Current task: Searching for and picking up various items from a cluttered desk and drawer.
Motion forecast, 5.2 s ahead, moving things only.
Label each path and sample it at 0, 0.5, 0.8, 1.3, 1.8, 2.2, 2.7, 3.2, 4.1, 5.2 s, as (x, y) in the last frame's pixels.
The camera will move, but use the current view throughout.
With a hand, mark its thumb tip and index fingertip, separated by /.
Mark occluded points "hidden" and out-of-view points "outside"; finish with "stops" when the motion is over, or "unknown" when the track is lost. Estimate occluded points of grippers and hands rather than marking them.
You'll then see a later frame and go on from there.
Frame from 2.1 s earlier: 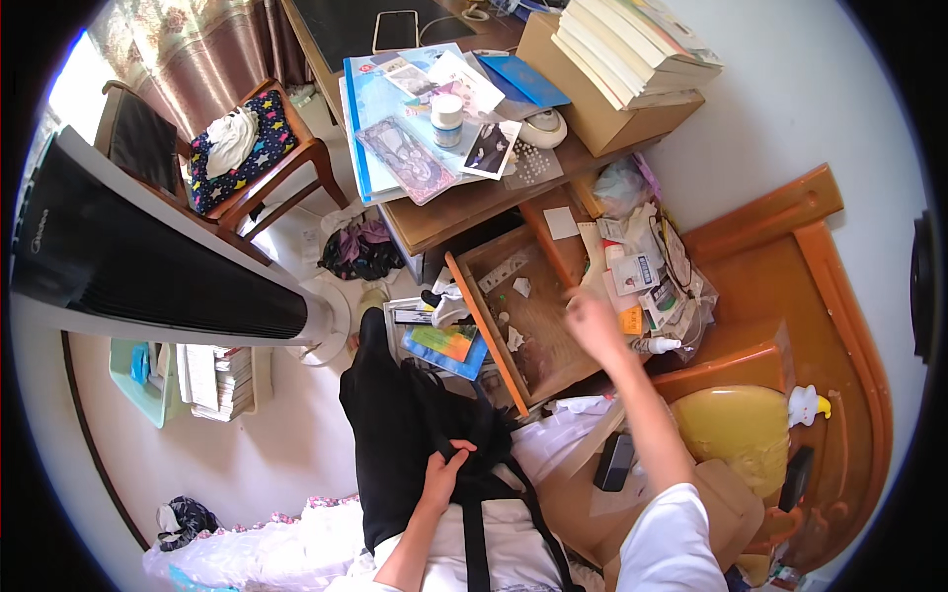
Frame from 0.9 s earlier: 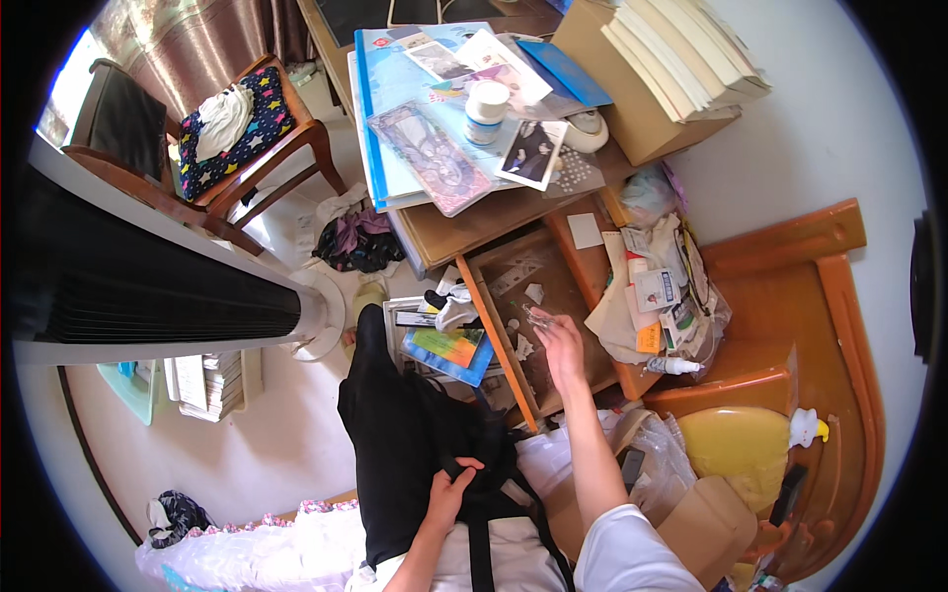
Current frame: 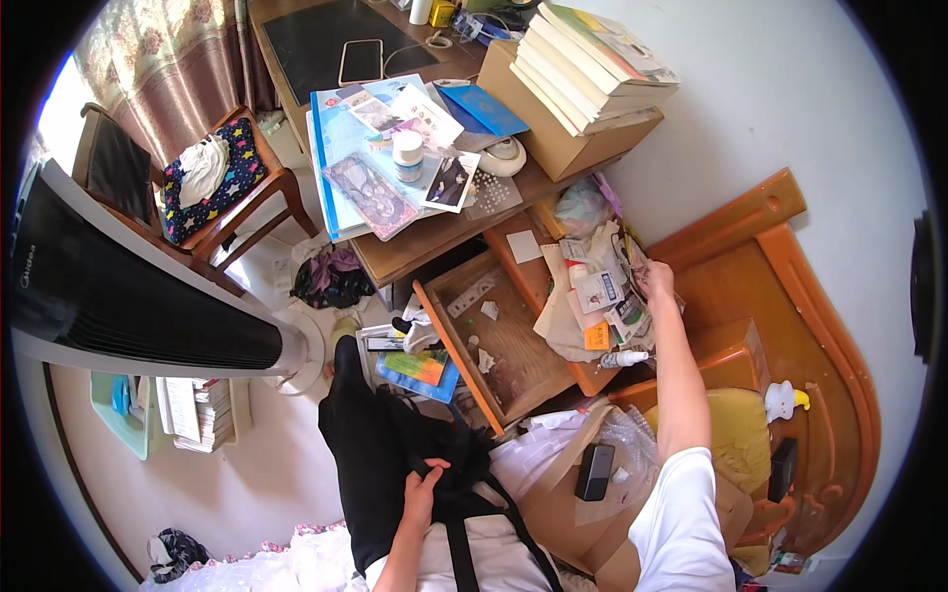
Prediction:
white paper scrap: (489, 309) (489, 309) (489, 309) (490, 326) (583, 317) (545, 253) (532, 237) stops
left hand: (440, 470)/(446, 466) (441, 469)/(446, 467) (443, 469)/(449, 468) (443, 469)/(450, 468) (439, 469)/(445, 467) (442, 467)/(447, 465) (443, 468)/(450, 466) (444, 468)/(451, 467) (446, 469)/(452, 467) (394, 476)/(375, 425)
right hand: (646, 261)/(640, 265) (596, 287)/(588, 281) (493, 332)/(501, 316) (500, 332)/(500, 318) (583, 327)/(596, 313) (548, 262)/(559, 246) (493, 343)/(494, 333) (500, 368)/(488, 351) (496, 366)/(496, 358) (458, 459)/(470, 433)

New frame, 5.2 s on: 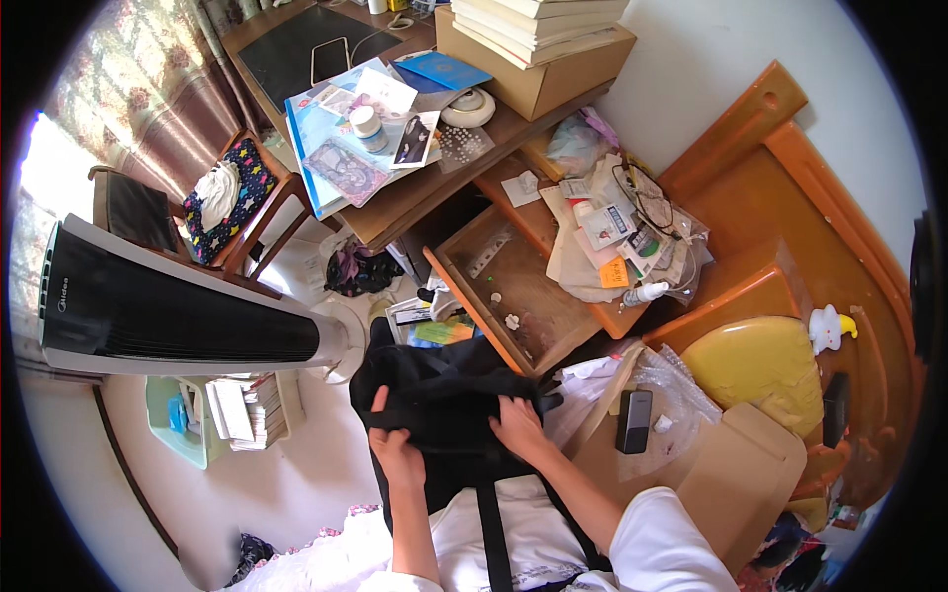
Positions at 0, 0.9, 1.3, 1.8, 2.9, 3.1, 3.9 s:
black fabric bag: (447, 400) (449, 368) (441, 361) (428, 369) (434, 369) (443, 371) (451, 385)
clear plastic rulers: (489, 252) (489, 252) hidden hidden (513, 274) (514, 291) (542, 159)
left hand: (415, 438)/(394, 389) (407, 388)/(410, 346) (416, 379)/(424, 340) (421, 381)/(426, 340) (420, 375)/(417, 337) (423, 373)/(416, 335) (411, 382)/(400, 348)
right hand: (491, 419)/(501, 391) (518, 298)/(517, 291) (505, 263)/(490, 245) (514, 259)/(508, 236) (515, 269)/(525, 262) (537, 292)/(548, 282) (566, 186)/(579, 187)

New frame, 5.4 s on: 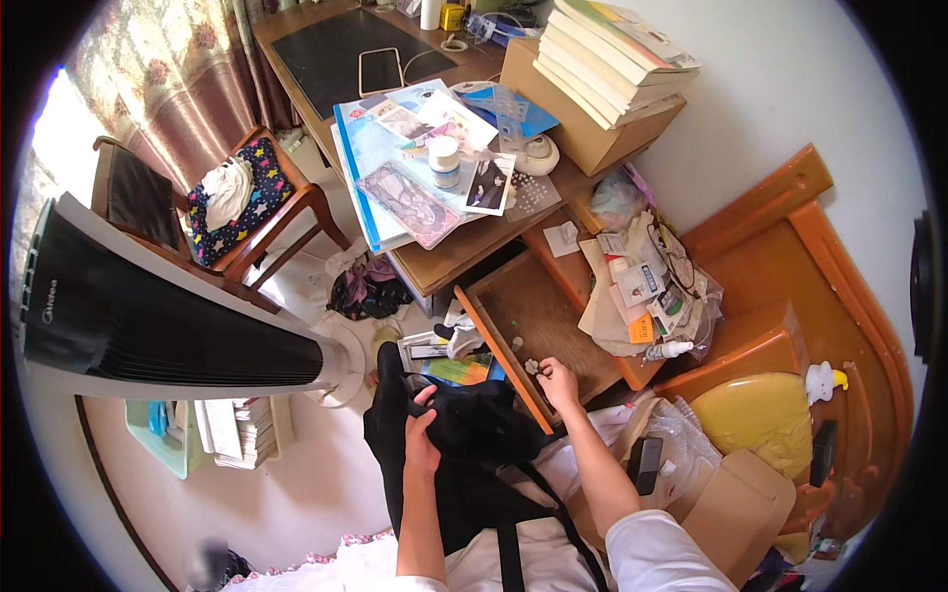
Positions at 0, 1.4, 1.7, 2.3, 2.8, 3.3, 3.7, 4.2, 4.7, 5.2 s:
crumpled white paper wad: (532, 366) (567, 402) (598, 445) (644, 428) (638, 374) (646, 370) stops
small white paper scrap: hidden hidden hidden hidden hidden hidden hidden hidden (589, 340) (565, 270)
right hand: (539, 378)/(540, 367) (566, 405)/(572, 400) (591, 445)/(599, 451) (635, 430)/(632, 426) (627, 369)/(629, 373) (582, 394)/(573, 389) (540, 388)/(534, 381) (525, 396)/(527, 384) (587, 335)/(587, 327) (564, 271)/(566, 269)

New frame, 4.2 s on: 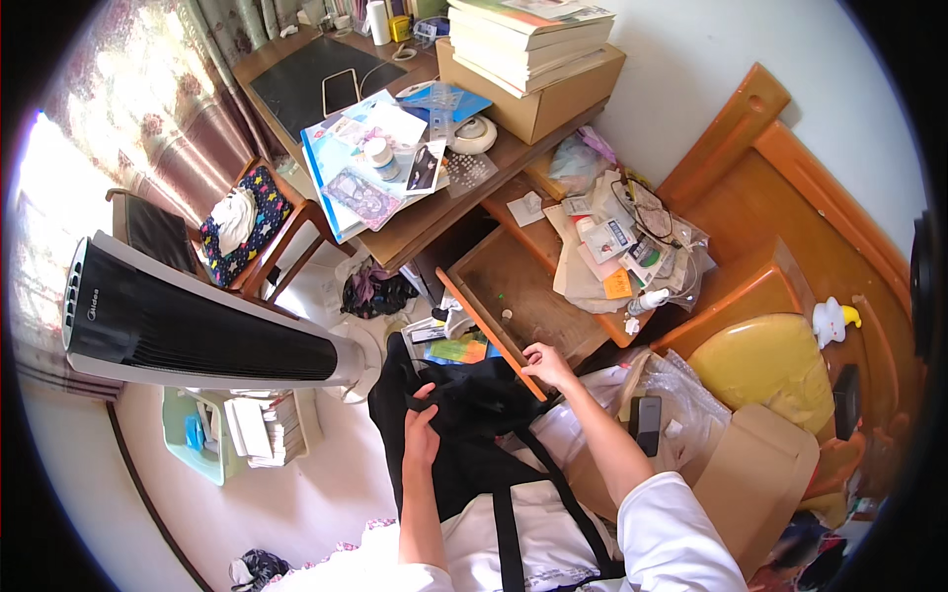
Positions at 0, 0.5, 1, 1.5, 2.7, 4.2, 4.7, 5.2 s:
black fabric bag: (474, 400) (475, 401) (474, 401) (471, 400) (457, 386) stops
small white paper scrap: hidden (560, 300) (533, 238) (533, 230) stops
small round coin: (507, 314) (507, 314) (507, 314) (507, 314) (519, 305) (523, 303) hidden hidden
right hand: (522, 367)/(524, 355) (566, 298)/(567, 290) (539, 240)/(541, 238) (518, 302)/(517, 298) (521, 311)/(521, 303) (522, 303)/(524, 299) (512, 300)/(515, 298) (513, 304)/(515, 307)

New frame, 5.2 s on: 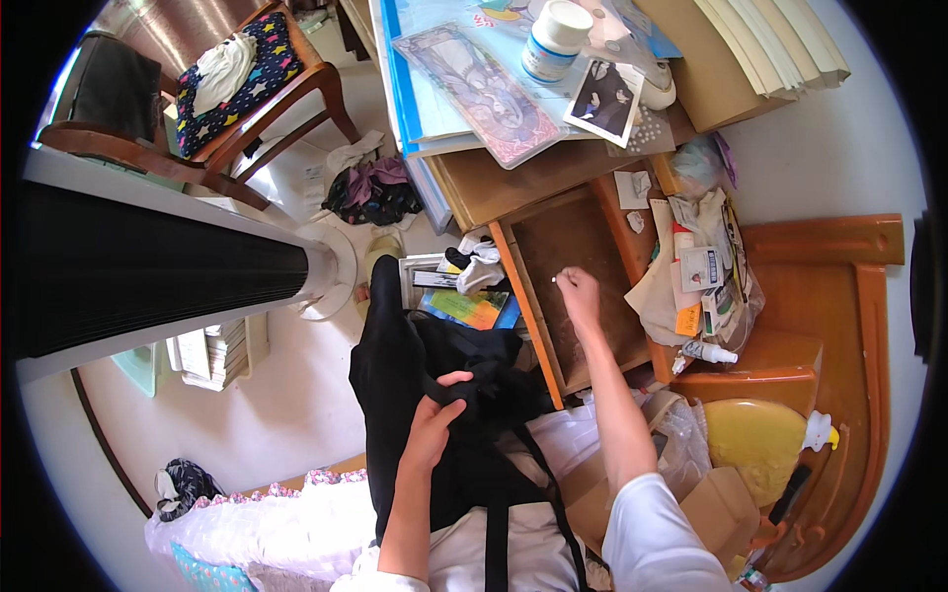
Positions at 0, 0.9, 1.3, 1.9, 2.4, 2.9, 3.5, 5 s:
black fabric bag: (478, 379) (474, 438) (489, 476) (504, 506) (524, 495) (558, 507) (550, 488) (583, 518)
left hand: (464, 406)/(466, 377) (444, 460)/(439, 434) (435, 486)/(422, 469) (513, 575)/(522, 561) (453, 513)/(418, 495) (501, 525)/(489, 509) (508, 506)/(512, 482) (556, 497)/(569, 478)
right hand: (555, 281)/(555, 285) (524, 450)/(527, 447) (544, 465)/(550, 463) (545, 469)/(559, 446) (607, 484)/(607, 472) (642, 482)/(644, 472) (608, 474)/(618, 464) (632, 517)/(637, 503)

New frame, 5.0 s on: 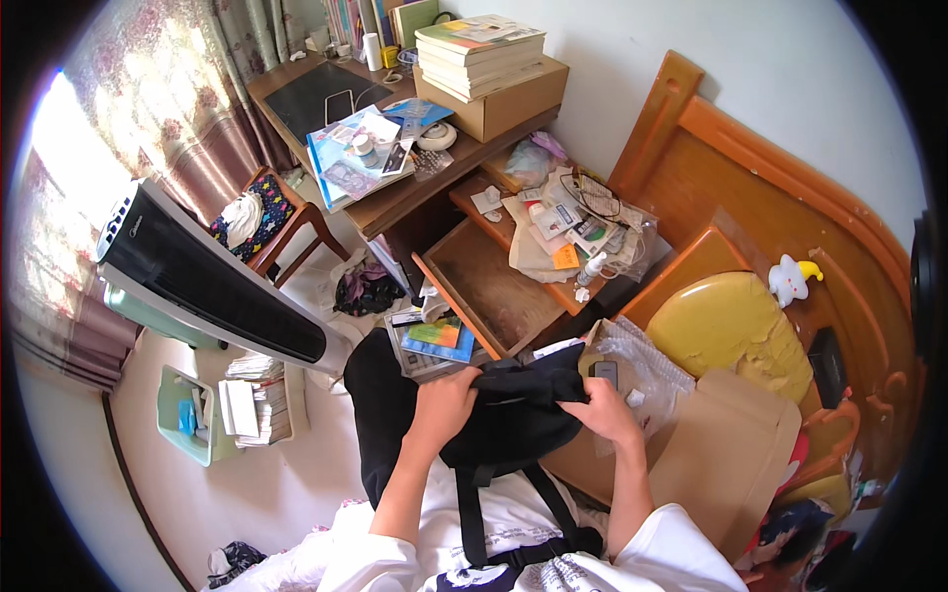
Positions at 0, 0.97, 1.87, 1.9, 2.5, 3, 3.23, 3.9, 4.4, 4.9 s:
black fabric bag: (511, 411) (496, 377) (494, 398) (495, 398) (489, 395) (487, 393) (487, 395) (479, 397) (429, 372) (449, 356)
left hand: (474, 388)/(476, 369) (428, 360)/(425, 338) (434, 401)/(440, 397) (433, 401)/(439, 397) (429, 410)/(436, 403) (429, 412)/(435, 403) (430, 414)/(435, 403) (415, 415)/(419, 407) (360, 403)/(363, 389) (373, 393)/(369, 374)
right hand: (562, 404)/(569, 397) (583, 367)/(586, 377) (584, 387)/(574, 374) (582, 387)/(573, 375) (577, 349)/(577, 347) (601, 286)/(600, 287) (604, 288)/(604, 286) (616, 280)/(614, 280) (492, 410)/(495, 369) (524, 334)/(523, 318)

